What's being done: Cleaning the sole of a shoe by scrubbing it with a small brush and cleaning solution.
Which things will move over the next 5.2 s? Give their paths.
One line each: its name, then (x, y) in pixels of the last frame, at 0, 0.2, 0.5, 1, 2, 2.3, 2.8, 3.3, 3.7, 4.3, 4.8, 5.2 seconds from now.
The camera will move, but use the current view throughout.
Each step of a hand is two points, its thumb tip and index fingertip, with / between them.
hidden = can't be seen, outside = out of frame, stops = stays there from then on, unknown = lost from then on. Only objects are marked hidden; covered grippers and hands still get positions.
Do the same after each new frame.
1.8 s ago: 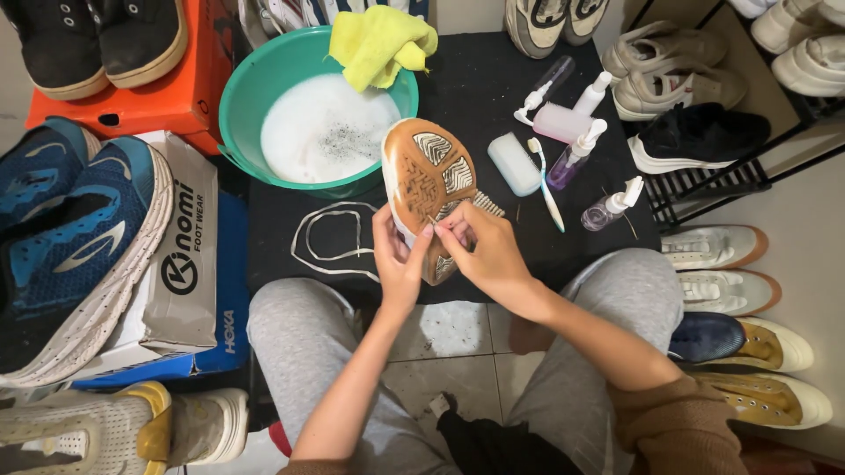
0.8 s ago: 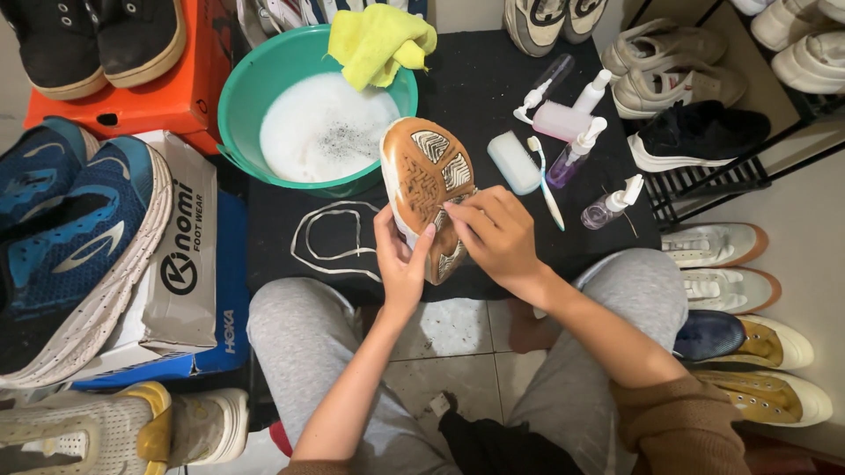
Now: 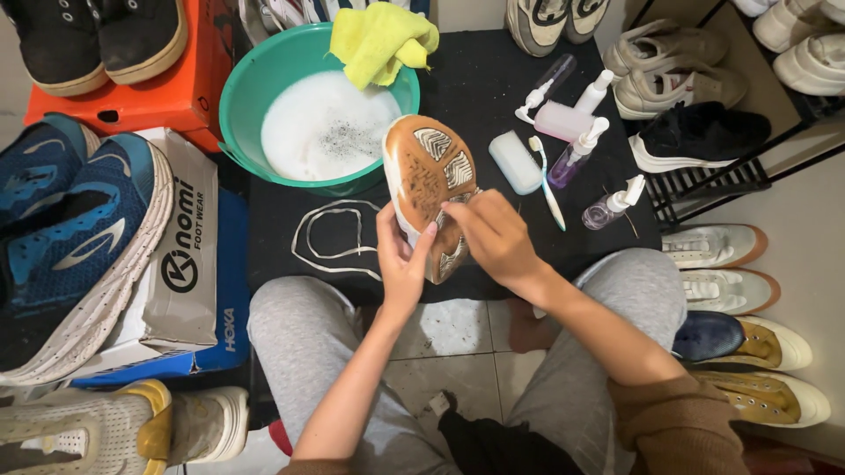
thin wooden toothpick: (458, 199) hidden hidden hidden hidden hidden (450, 215) hidden hidden hidden hidden hidden
right hand: (458, 208)/(447, 206) (454, 201)/(447, 199) (450, 199)/(449, 196) (450, 200)/(448, 199) (452, 211)/(447, 205) (457, 214)/(442, 207) (458, 202)/(455, 200) (439, 215)/(444, 215) (439, 214)/(443, 216) (442, 207)/(444, 211) stops

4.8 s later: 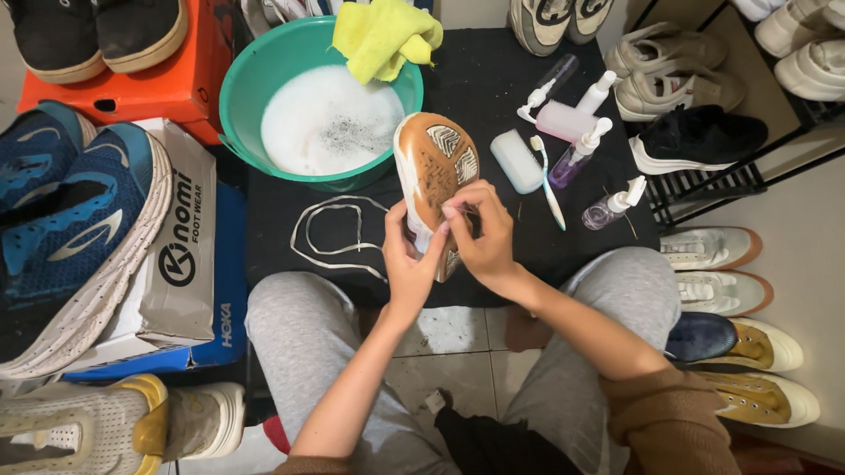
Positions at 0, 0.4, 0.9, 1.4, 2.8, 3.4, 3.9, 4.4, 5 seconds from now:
thin wooden toothpick: hidden hidden hidden hidden hidden (475, 193) (458, 202) hidden hidden
left hand: (452, 229)/(420, 200) (448, 227)/(414, 199) (449, 229)/(414, 201) (450, 229)/(419, 201) (451, 229)/(422, 201) (439, 223)/(414, 192) (439, 224)/(416, 193) (430, 221)/(407, 189) (438, 230)/(415, 195)
right hand: (447, 204)/(450, 206) (448, 200)/(440, 197) (451, 208)/(447, 210) (445, 211)/(444, 219) (454, 199)/(452, 200) (496, 179)/(492, 177) (460, 206)/(462, 200) (464, 209)/(462, 210) (456, 206)/(457, 215)

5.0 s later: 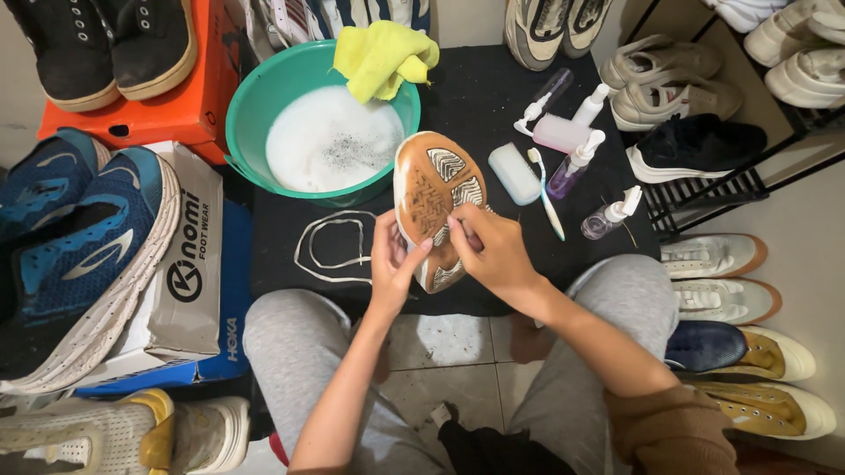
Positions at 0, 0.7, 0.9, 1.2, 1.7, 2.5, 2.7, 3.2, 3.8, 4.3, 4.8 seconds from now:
sneaker with tan rubber sole: (440, 206) (418, 205) (408, 206) (406, 206) (415, 210) (420, 214) (417, 213) (426, 217) (419, 218) stops
thin wooden toothpick: hidden (531, 154) (522, 182) (521, 220) (526, 227) stops
thin wooden toothpick: (631, 236) (631, 236) (631, 236) (631, 236) (631, 236) (552, 218) (532, 214) (485, 203) (447, 224) (444, 230) hidden
left hand: (435, 243)/(413, 210) (412, 234)/(383, 200) (400, 236)/(372, 196) (399, 239)/(368, 193) (402, 243)/(377, 197) (420, 237)/(389, 200) (419, 237)/(390, 201) (437, 243)/(405, 207) (437, 242)/(405, 218) stops
right hand: (451, 220)/(452, 229) (529, 159)/(525, 151) (526, 193)/(524, 182) (529, 225)/(524, 224) (723, 159)/(712, 158) (624, 213)/(622, 204) (664, 160)/(667, 159) (501, 210)/(492, 200) (457, 229)/(456, 222) (450, 232)/(457, 237) (444, 225)/(453, 229)

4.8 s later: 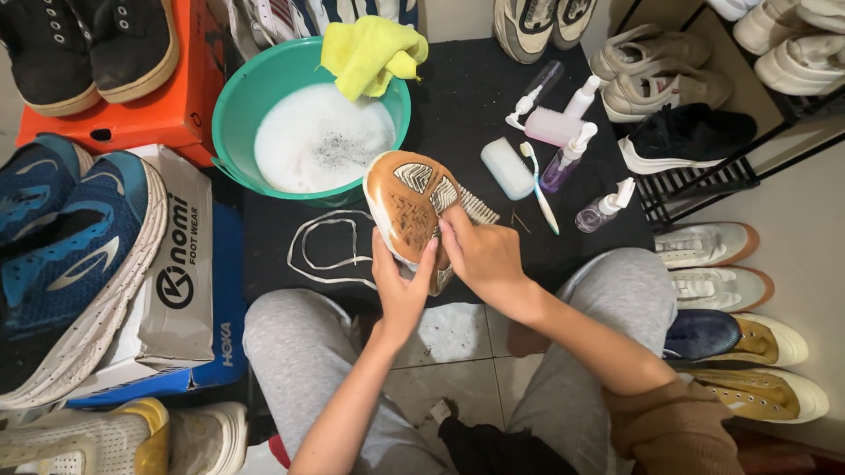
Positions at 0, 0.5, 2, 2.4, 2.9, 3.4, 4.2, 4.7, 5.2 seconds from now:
left hand: (440, 241)/(407, 220) (448, 245)/(412, 220) (445, 246)/(413, 225) (448, 247)/(419, 226) (448, 247)/(418, 226) (435, 242)/(404, 215) (409, 236)/(377, 192) (409, 237)/(375, 194) (420, 240)/(394, 198)
right hand: (441, 224)/(450, 228) (448, 217)/(447, 221) (446, 221)/(454, 232) (452, 217)/(460, 228) (473, 202)/(481, 213) (478, 202)/(465, 210) (474, 210)/(465, 208) (490, 201)/(474, 207) (485, 200)/(477, 194)

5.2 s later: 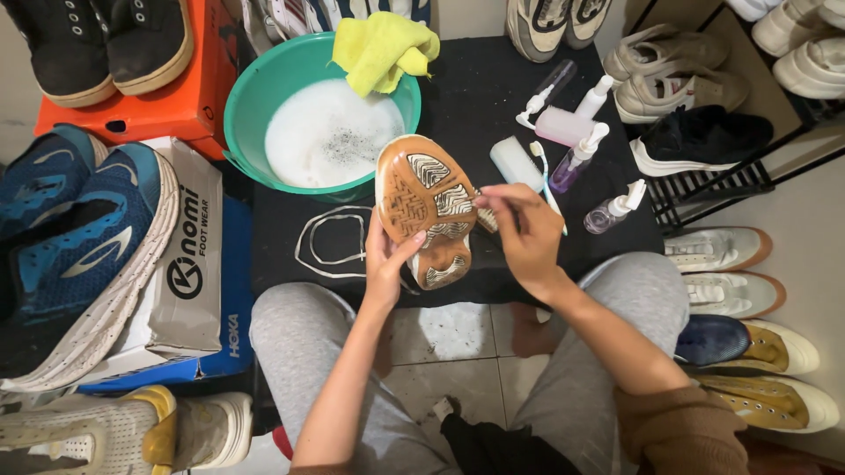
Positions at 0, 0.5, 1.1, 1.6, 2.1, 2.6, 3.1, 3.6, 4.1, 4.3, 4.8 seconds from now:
thin wooden toothpick: (473, 198) (464, 200) hidden hidden (450, 226) (442, 226) hidden hidden hidden hidden hidden
left hand: (425, 236)/(400, 194) (426, 238)/(398, 196) (427, 237)/(430, 213) (436, 238)/(432, 236) (430, 233)/(428, 233) (436, 236)/(438, 234) stops
right hand: (491, 197)/(483, 191) (476, 207)/(457, 206) (452, 237)/(458, 233) (451, 226)/(451, 221) (458, 221)/(457, 218) (445, 221)/(445, 226) (446, 233)/(439, 239) (443, 224)/(436, 220) (443, 223)/(441, 238) (442, 227)/(439, 242) (444, 233)/(438, 243)

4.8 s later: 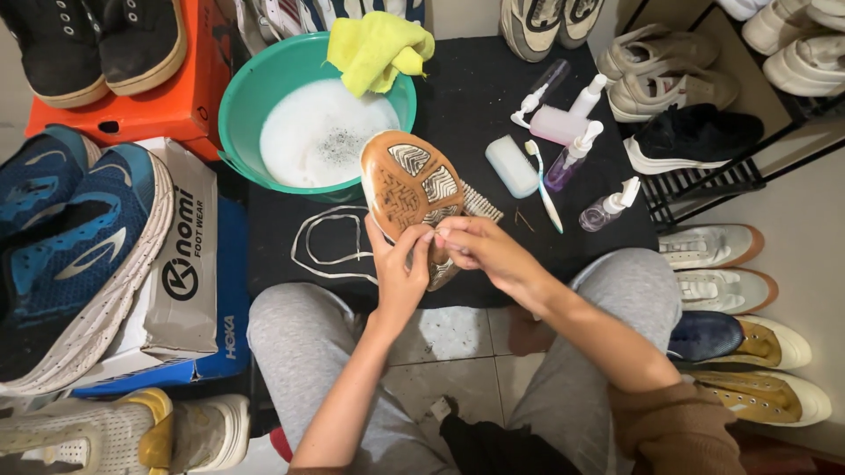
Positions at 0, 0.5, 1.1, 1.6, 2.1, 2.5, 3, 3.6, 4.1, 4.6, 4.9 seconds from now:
sneaker with tan rubber sole: (415, 205) (413, 204) (419, 206) (421, 205) (418, 206) (419, 206) (413, 208) (413, 207) (406, 207) (423, 207) (432, 209)
thin wooden toothpick: hidden hidden hidden hidden hidden hidden (459, 232) (444, 232) (447, 228) (444, 242) (481, 193)
left hand: (429, 232)/(434, 235) (428, 229)/(440, 227) (440, 236)/(438, 240) (436, 235)/(440, 241) (431, 237)/(433, 247) (432, 236)/(435, 246) (440, 237)/(436, 234) (433, 232)/(431, 239) (424, 231)/(425, 240) (442, 243)/(441, 250) (447, 248)/(444, 246)
right hand: (443, 232)/(437, 242) (441, 225)/(435, 231) (451, 226)/(449, 234) (446, 229)/(442, 237) (441, 236)/(444, 244) (439, 233)/(437, 248) (466, 228)/(481, 240) (457, 234)/(462, 241) (522, 204)/(526, 205) (456, 244)/(451, 242) (494, 197)/(488, 192)

